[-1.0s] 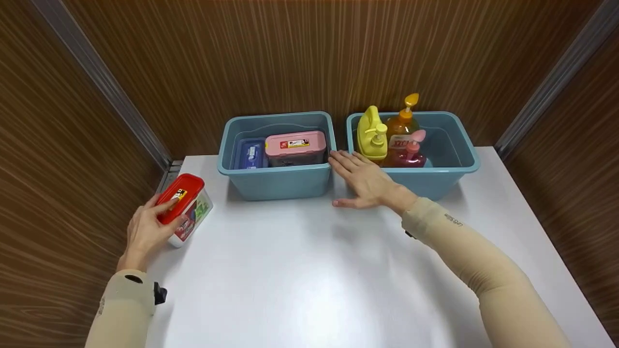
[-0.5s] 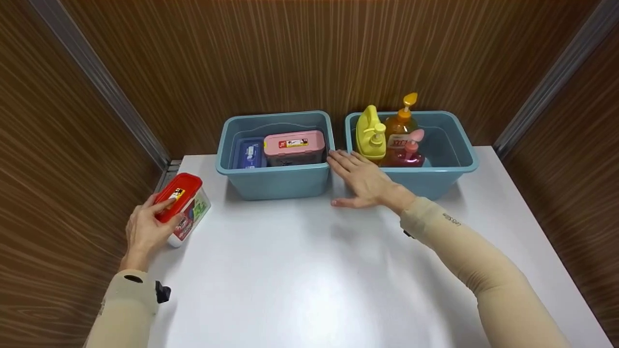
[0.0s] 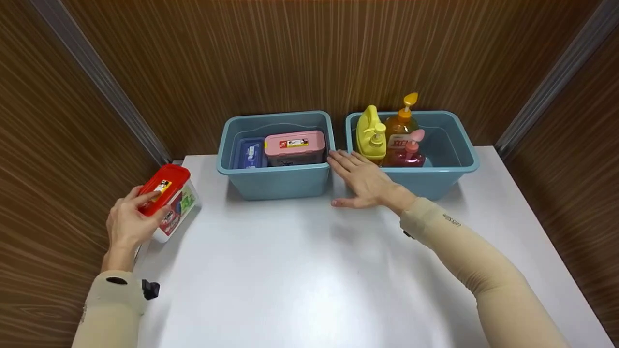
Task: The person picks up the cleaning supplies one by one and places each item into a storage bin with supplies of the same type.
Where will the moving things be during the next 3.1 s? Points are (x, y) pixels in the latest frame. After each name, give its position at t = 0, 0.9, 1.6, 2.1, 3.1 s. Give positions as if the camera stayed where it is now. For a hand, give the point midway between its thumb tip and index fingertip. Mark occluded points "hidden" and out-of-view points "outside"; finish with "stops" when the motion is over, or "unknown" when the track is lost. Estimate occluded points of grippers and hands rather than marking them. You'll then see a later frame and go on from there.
white detergent tub with red lid: (167, 201) (168, 185) (168, 174) (176, 166) (207, 149)
left hand: (170, 197) (166, 179) (168, 167) (174, 157) (208, 142)

